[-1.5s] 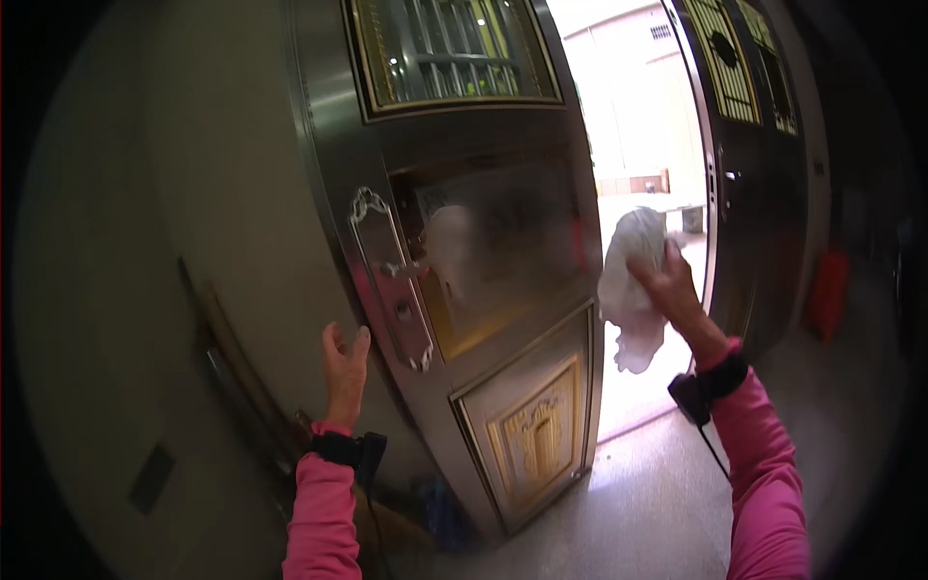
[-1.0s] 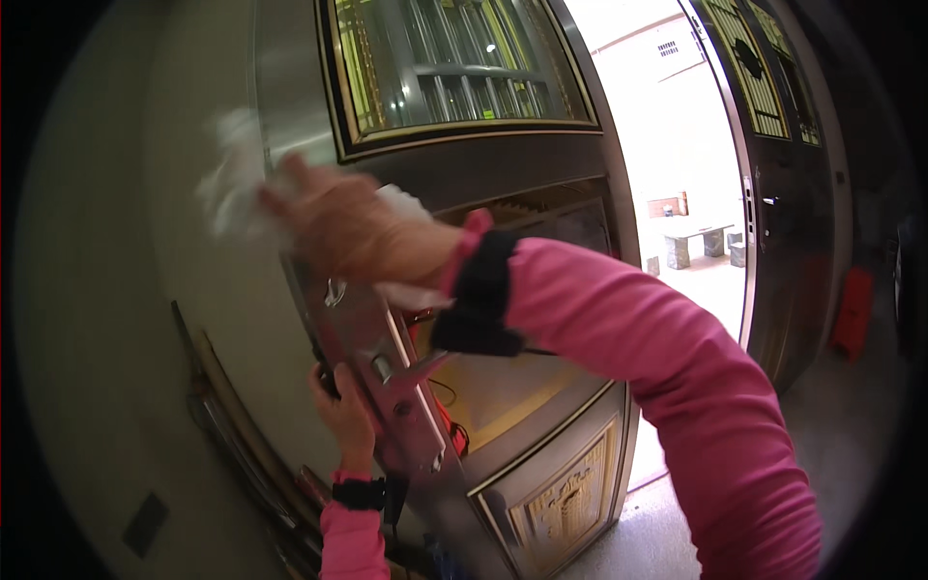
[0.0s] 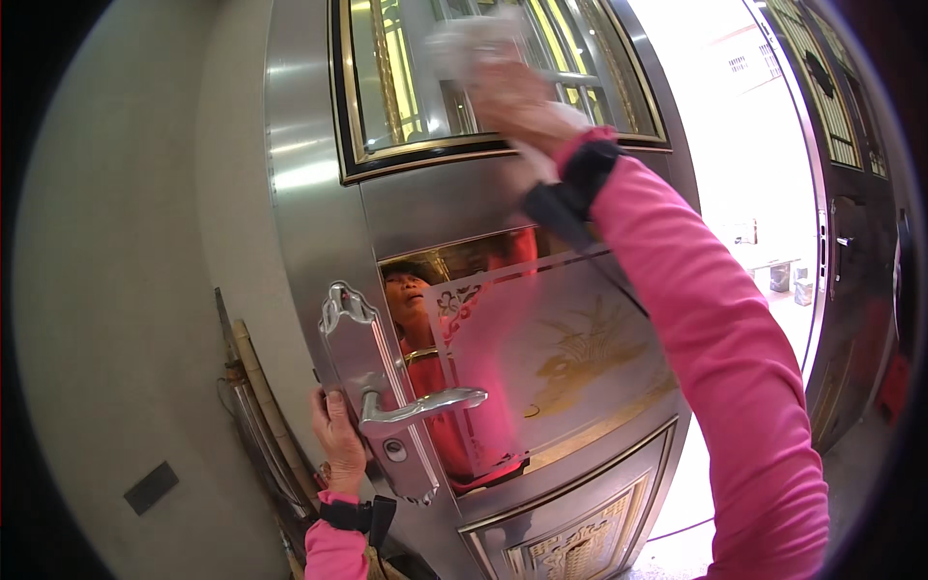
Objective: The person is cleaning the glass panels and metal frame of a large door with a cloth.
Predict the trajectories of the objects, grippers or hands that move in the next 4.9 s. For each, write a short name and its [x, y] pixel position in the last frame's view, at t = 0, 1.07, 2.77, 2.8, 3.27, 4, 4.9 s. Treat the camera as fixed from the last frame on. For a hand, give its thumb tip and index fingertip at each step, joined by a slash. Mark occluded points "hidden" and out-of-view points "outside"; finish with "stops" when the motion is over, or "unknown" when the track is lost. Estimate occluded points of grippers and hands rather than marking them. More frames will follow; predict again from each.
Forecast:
white cleaning cloth: [476, 58] [347, 105] [703, 175] [689, 181] [475, 234] [649, 239] [650, 317]
steel door with gold trim and frosted panel: [536, 355] [532, 357] [563, 336] [552, 339] [543, 367] [506, 364] [522, 372]
left hand: [327, 391]/[340, 390] [331, 392]/[331, 390] [292, 399]/[307, 387] [291, 399]/[306, 387] [311, 389]/[328, 381] [296, 394]/[313, 388] [301, 389]/[311, 378]
right hand: [476, 89]/[479, 67] [346, 118]/[319, 76] [659, 191]/[671, 172] [664, 189]/[680, 171] [439, 273]/[412, 238] [626, 245]/[637, 232] [647, 278]/[655, 256]

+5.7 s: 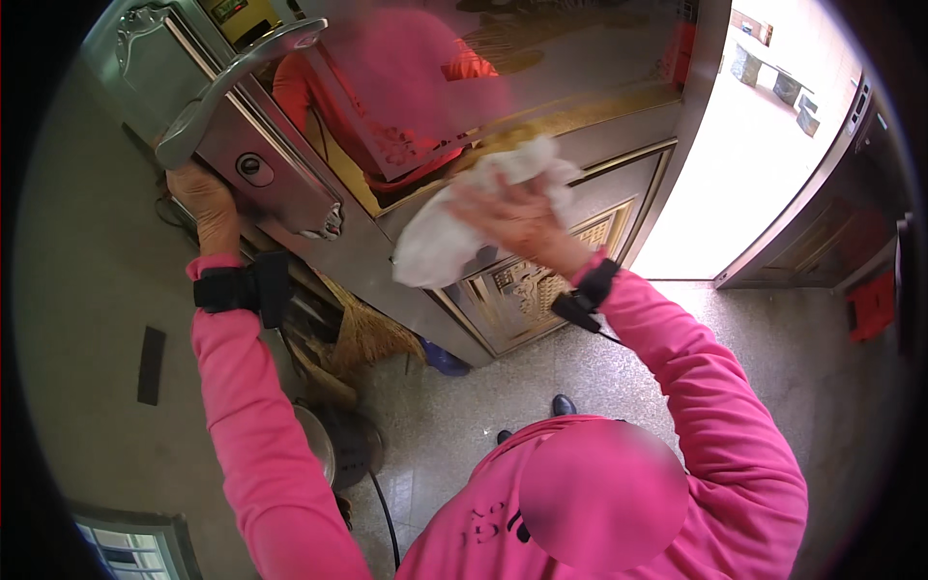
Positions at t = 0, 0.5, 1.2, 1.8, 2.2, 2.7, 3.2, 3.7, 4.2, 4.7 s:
white cleaning cloth: [471, 210] [662, 105] [475, 217] [603, 154] [437, 200] [602, 148] [495, 215] [467, 274] [437, 278] [442, 295]
steel door with gold trim and frosted panel: [471, 65] [442, 88] [446, 168] stops
left hand: [163, 150]/[188, 123] [154, 149]/[173, 122] [155, 222]/[205, 176] [255, 299]/[257, 243] [294, 321]/[302, 269] [331, 348]/[358, 315] [346, 348]/[376, 316] [401, 294]/[412, 267] [387, 285]/[401, 267] [390, 294]/[408, 276]
right hand: [487, 222]/[453, 202] [652, 96]/[656, 94] [494, 209]/[472, 182] [591, 134]/[605, 119] [426, 222]/[424, 179] [582, 133]/[594, 114] [501, 198]/[505, 183] [484, 234]/[462, 230] [521, 260]/[489, 271] [588, 255]/[539, 243]

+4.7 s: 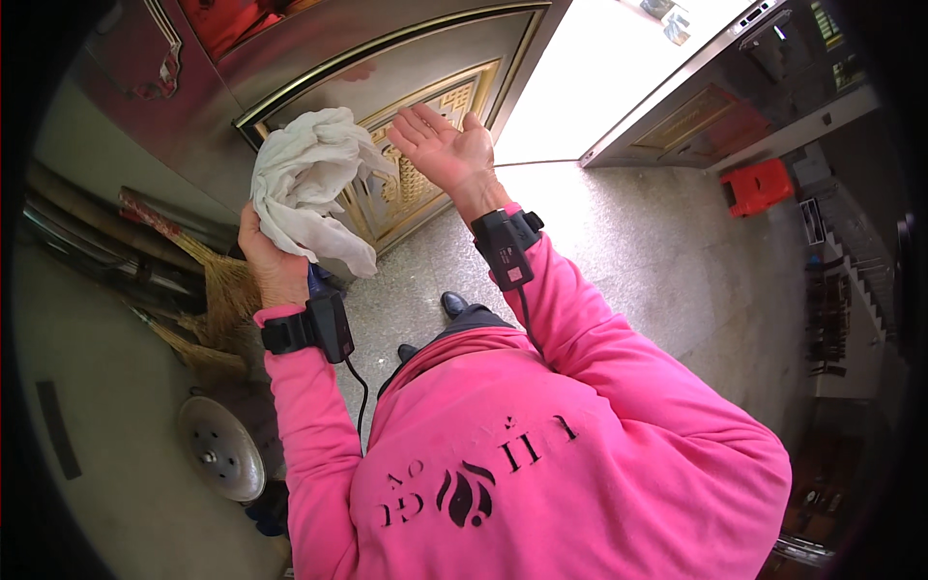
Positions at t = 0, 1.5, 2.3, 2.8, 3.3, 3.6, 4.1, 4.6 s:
white cleaning cloth: [312, 181] [312, 106] outside outside outside outside outside outside
steel door with gold trim and frosted panel: [312, 29] outside outside outside outside outside outside outside
left hand: [253, 194]/[271, 170] [122, 156]/[126, 147] [130, 180]/[140, 178] [131, 183]/[142, 169] [120, 199]/[131, 187] [123, 200]/[134, 184] [117, 215]/[134, 202] [118, 211]/[130, 192]
right hand: [471, 115]/[414, 111] [310, 126]/[306, 70] [296, 31]/outside outside outside outside outside unknown

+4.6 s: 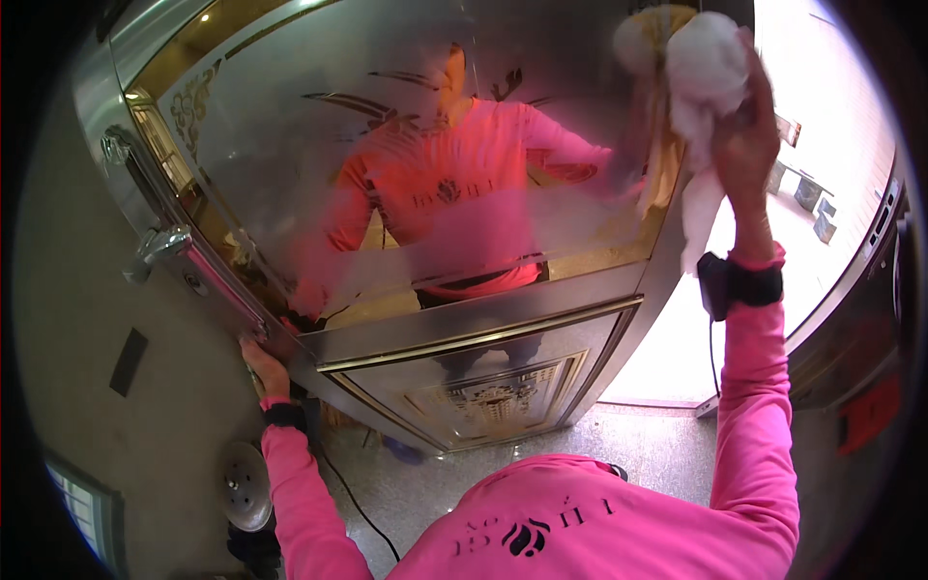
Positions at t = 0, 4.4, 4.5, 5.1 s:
white cleaning cloth: [706, 90] [832, 299] [807, 278] [652, 188]
steel door with gold trim and frosted panel: [413, 152] [431, 144] stops
right hand: [725, 96]/[744, 47] [873, 294]/[864, 215] unknown

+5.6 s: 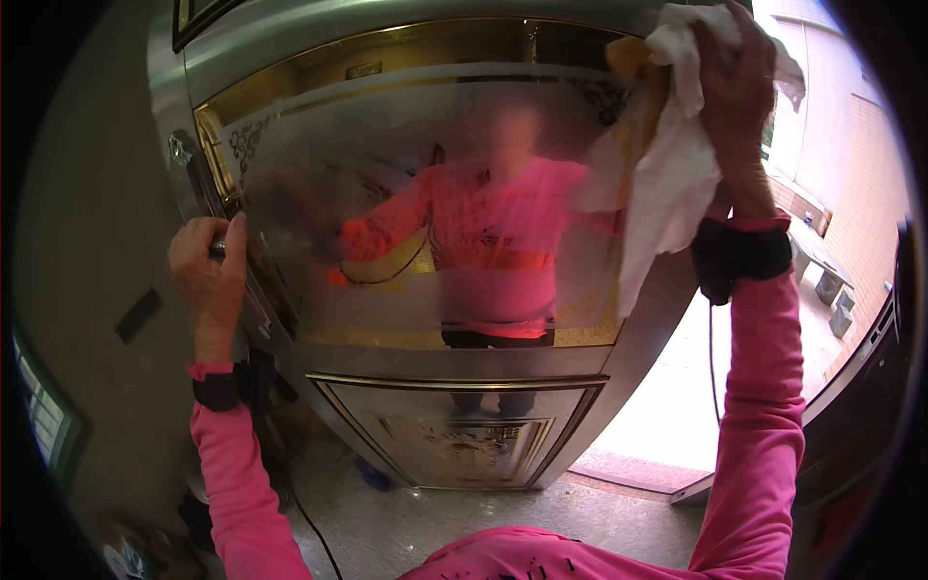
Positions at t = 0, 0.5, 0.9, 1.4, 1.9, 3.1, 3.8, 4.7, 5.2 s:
white cleaning cloth: [686, 130] [569, 135] [476, 36] [651, 38] [657, 329] [657, 165] [289, 295] [553, 368] [356, 368]
steel door with gold trim and frosted panel: [435, 203] [437, 211] [436, 217] [437, 208] [446, 206] [406, 235] [453, 223] [379, 235] [382, 214]
left hand: [238, 220]/[227, 231] [237, 225]/[226, 248] [242, 228]/[231, 250] [235, 233]/[227, 256] [246, 216]/[236, 239] [241, 215]/[236, 233] [236, 268]/[260, 263] [209, 273]/[240, 256] [218, 266]/[251, 261]
right hand: [703, 43]/[720, 5] [578, 87]/[548, 17] outside outside [650, 314]/[675, 289] [688, 86]/[701, 51] [259, 306]/[237, 285] [582, 351]/[621, 346] [330, 380]/[316, 358]

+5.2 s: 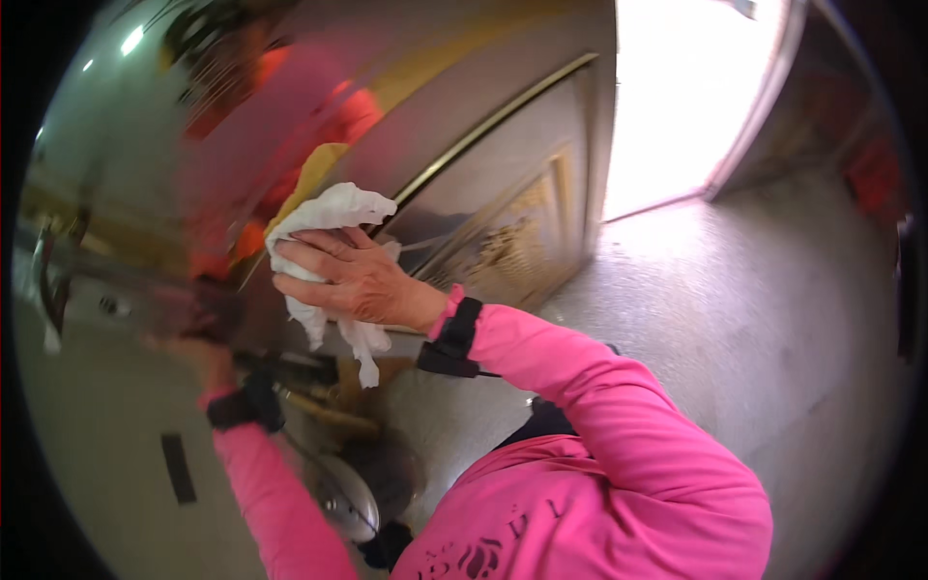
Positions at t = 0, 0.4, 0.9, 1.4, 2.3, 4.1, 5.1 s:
white cleaning cloth: [331, 254] [555, 83] [572, 89] [520, 251] [622, 291] [722, 175] [779, 197]
steel door with gold trim and frosted panel: [239, 116] [293, 98] [293, 99] [256, 90] hidden [249, 237] [547, 77]
left hand: [147, 328]/[169, 290] [150, 338]/[168, 305] [161, 353]/[164, 340] [181, 385]/[172, 379] unknown
right hand: [319, 298]/[281, 285] [549, 67]/[556, 30] [559, 84]/[607, 49] [531, 242]/[536, 209] [623, 259]/[598, 262] [717, 150]/[706, 160] [770, 172]/[758, 188]

